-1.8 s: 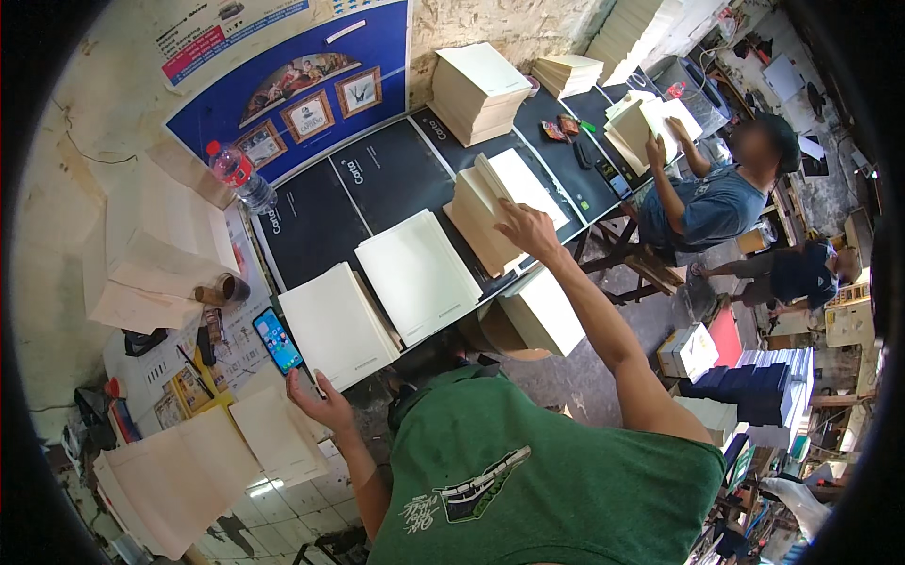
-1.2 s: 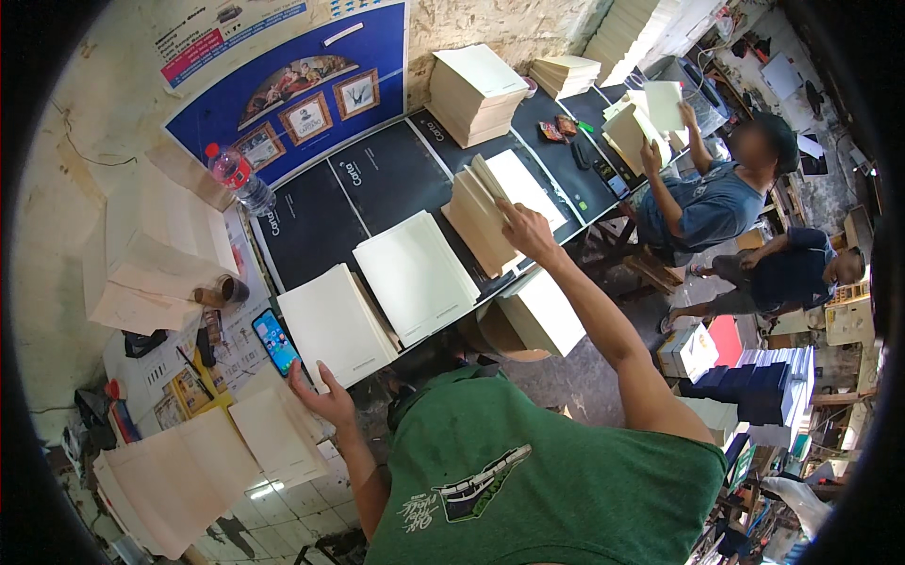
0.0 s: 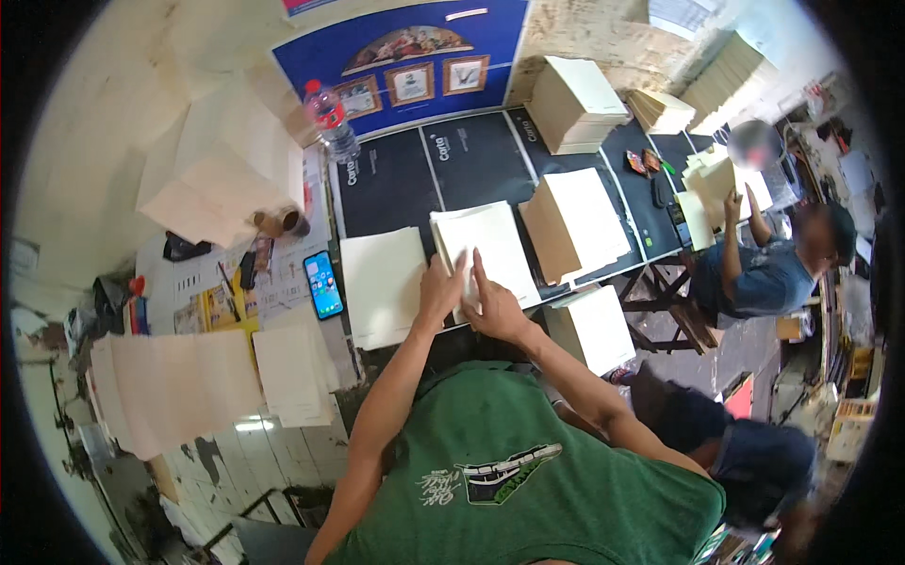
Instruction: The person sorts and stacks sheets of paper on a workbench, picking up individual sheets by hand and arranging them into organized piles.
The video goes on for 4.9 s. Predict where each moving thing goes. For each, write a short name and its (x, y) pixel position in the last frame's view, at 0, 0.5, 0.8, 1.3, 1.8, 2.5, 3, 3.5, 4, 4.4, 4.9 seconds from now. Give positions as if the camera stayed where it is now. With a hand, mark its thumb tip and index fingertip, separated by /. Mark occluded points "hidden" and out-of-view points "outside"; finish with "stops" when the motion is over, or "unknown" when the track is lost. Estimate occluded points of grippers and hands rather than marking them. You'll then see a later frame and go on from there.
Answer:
bundle of cream paper sheets: (464, 247) (505, 248) (494, 267) (467, 255) (528, 253) (303, 350) (302, 369) stops
left hand: (462, 263)/(446, 258) (473, 256)/(463, 247) (383, 275)/(335, 270) (436, 232)/(432, 219) (507, 267)/(481, 242) (291, 345)/(276, 324) (277, 369)/(247, 367) (374, 321)/(357, 304) (427, 337)/(399, 311) (426, 337)/(399, 311) unknown
right hand: (471, 304)/(479, 251) (523, 271)/(525, 254) (525, 274)/(523, 269) (510, 235)/(504, 226) (535, 261)/(548, 243) (546, 278)/(537, 258) (551, 236)/(563, 217) (571, 247)/(590, 245) (586, 240)/(579, 223) (569, 247)/(579, 231) (576, 243)/(580, 231)

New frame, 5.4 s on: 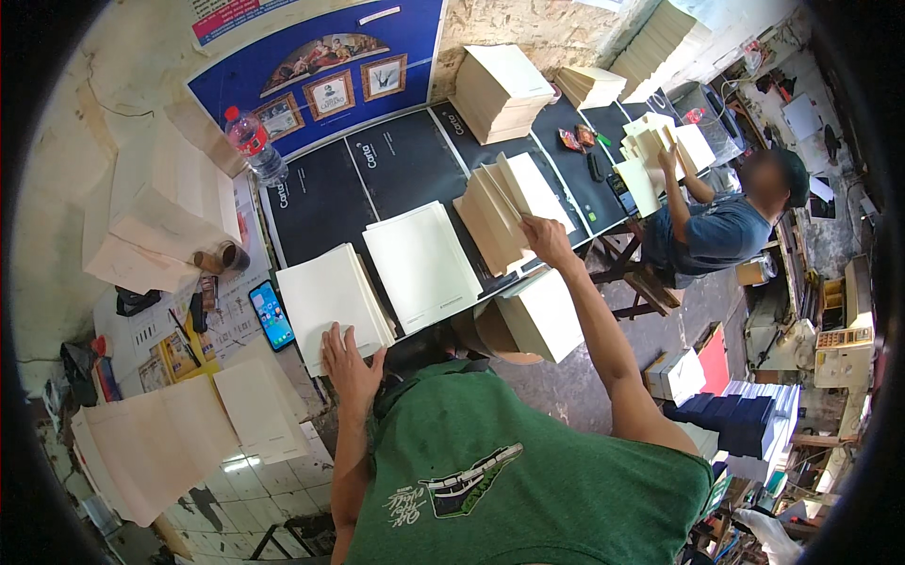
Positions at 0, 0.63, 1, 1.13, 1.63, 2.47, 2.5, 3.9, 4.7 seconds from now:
bundle of cream paper sheets: (509, 192) (509, 191) (508, 191) (509, 190) (510, 191) (523, 185) (526, 185) (341, 300) (325, 285)
right hand: (524, 225)/(521, 217) (524, 226)/(522, 218) (524, 228)/(522, 217) (525, 228)/(521, 213) (507, 234)/(519, 207) (535, 227)/(524, 197) (534, 227)/(523, 199) (373, 311)/(370, 263) (354, 294)/(348, 265)

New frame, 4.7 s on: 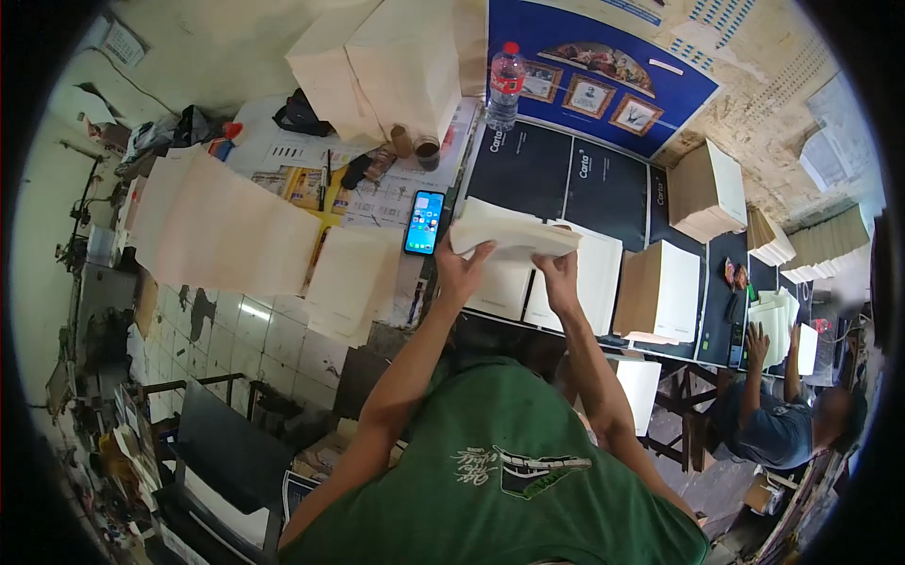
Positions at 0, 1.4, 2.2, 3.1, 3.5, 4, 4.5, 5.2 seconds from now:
bundle of cream paper sheets: (512, 233) (351, 279) stops
bundle of cream paper sheets: hidden (675, 277) (680, 278) (678, 274) (679, 276) (683, 274) (581, 264) (583, 261)
left hand: (492, 245)/(476, 228) (438, 275)/(428, 257) (435, 275)/(423, 257) (431, 275)/(419, 258) (439, 272)/(428, 253) (476, 271)/(469, 251) (487, 266)/(472, 242) (439, 239)/(438, 232)
right hand: (535, 258)/(547, 234) (665, 303)/(670, 286) (656, 296)/(672, 288) (658, 297)/(671, 283) (669, 307)/(676, 282) (668, 303)/(668, 288) (526, 288)/(556, 277) (559, 281)/(564, 288)

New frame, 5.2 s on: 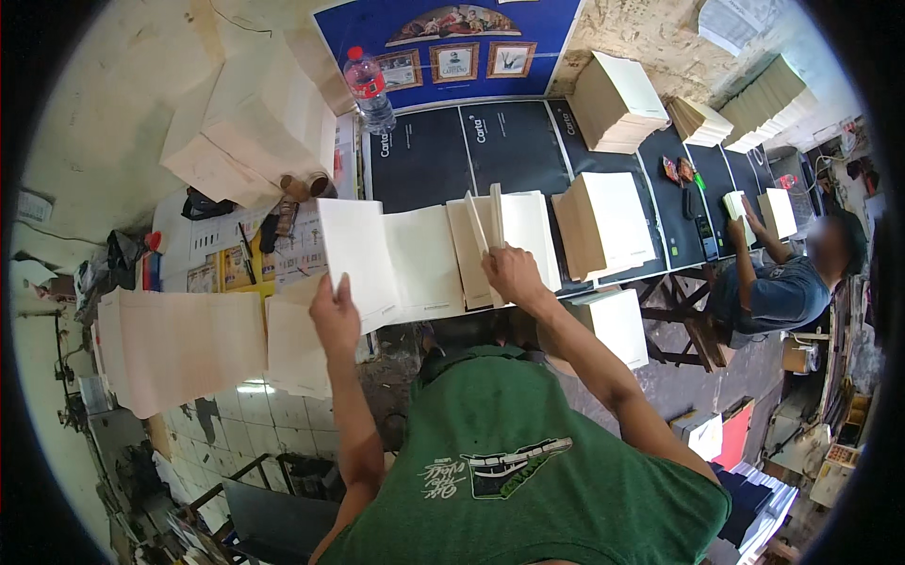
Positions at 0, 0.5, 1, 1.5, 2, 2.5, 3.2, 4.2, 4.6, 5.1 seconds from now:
bundle of cream paper sheets: (495, 233) (488, 244) (477, 247) (404, 273) (304, 345) stops
bundle of cream paper sheets: hidden hidden hidden hidden (611, 210) (618, 215) (603, 199) (604, 200) (491, 234) (482, 224)
left hand: (347, 278)/(345, 271) (461, 255)/(460, 252) (440, 280)/(432, 253) (378, 286)/(364, 276) (287, 333)/(273, 329) (317, 321)/(297, 311) (392, 312)/(379, 299) (458, 283)/(445, 266) (463, 265)/(460, 260) (394, 275)/(366, 266)
right hand: (485, 259)/(495, 263) (499, 262)/(508, 220) (513, 267)/(501, 242) (450, 291)/(446, 253) (566, 220)/(578, 209) (598, 228)/(612, 228) (598, 230)/(603, 215) (609, 231)/(598, 198) (477, 276)/(486, 266) (487, 264)/(493, 267)

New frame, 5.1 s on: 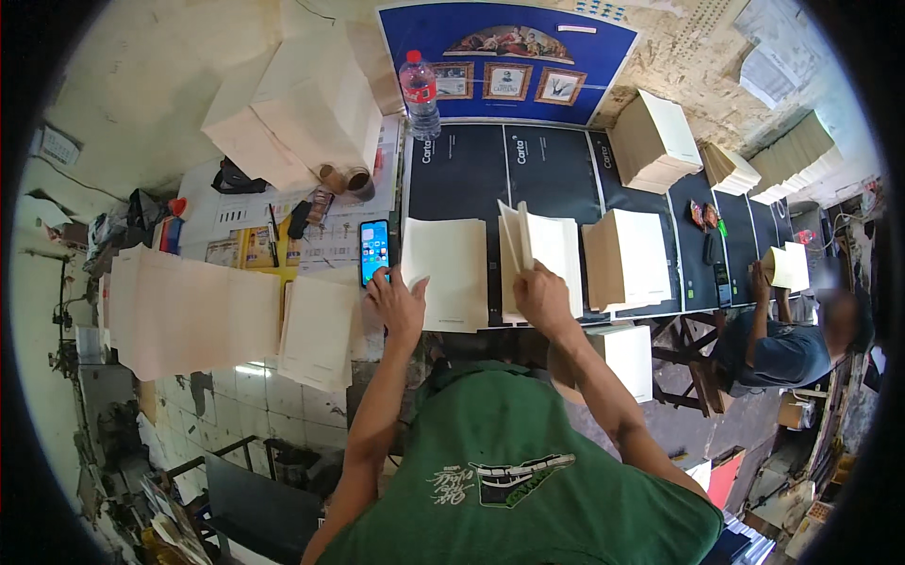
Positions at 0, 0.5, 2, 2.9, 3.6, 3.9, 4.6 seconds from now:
bundle of cream paper sheets: (520, 243) (464, 269) (323, 333) (316, 329) stops
left hand: (422, 280)/(396, 266) (441, 275)/(430, 261) (301, 311)/(270, 311) (461, 330)/(447, 296) stops
right hand: (517, 282)/(522, 286) (497, 293)/(513, 244) (573, 272)/(585, 255) (627, 274)/(628, 256) (620, 269)/(632, 253) stops

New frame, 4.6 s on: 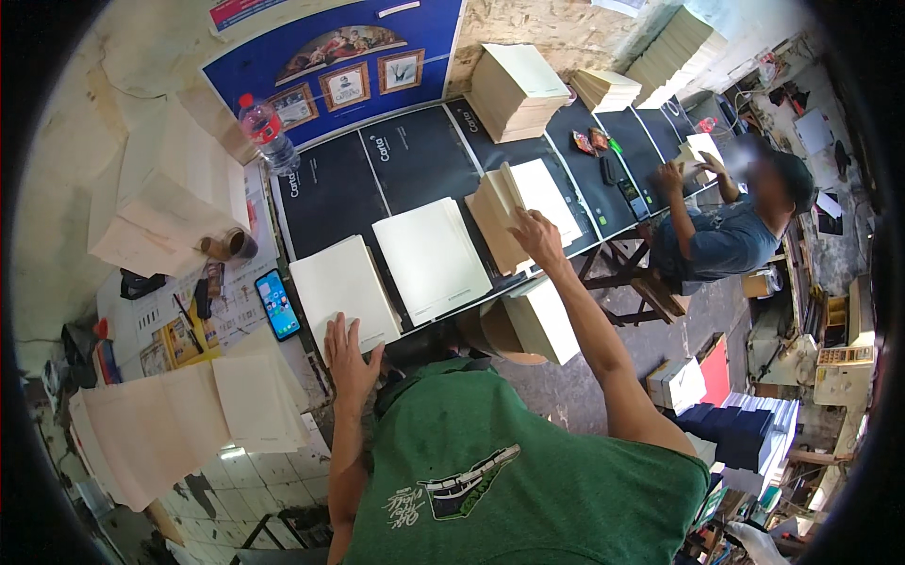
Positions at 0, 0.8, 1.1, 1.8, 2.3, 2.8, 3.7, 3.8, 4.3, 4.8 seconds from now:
bundle of cream paper sheets: (512, 195) (510, 184) (422, 248) (394, 244) (347, 293) (354, 293) (260, 399) stops
bundle of cream paper sheets: hidden hidden hidden hidden hidden hidden (531, 205) (531, 204) (518, 196) (515, 195)
left hand: (380, 346)/(355, 322) (406, 296)/(387, 283) (400, 285)/(394, 277) (320, 318)/(303, 321) (330, 322)/(314, 314) (342, 313)/(323, 306) (243, 359)/(221, 356) (296, 347)/(272, 334) (384, 347)/(347, 325) (382, 349)/(347, 325)
right hand: (512, 230)/(517, 208) (512, 220)/(505, 205) (415, 290)/(423, 276) (404, 288)/(408, 285) (384, 284)/(379, 249) (373, 298)/(369, 270) (513, 227)/(531, 216) (518, 225)/(529, 216) (511, 228)/(521, 217) (520, 224)/(520, 208)

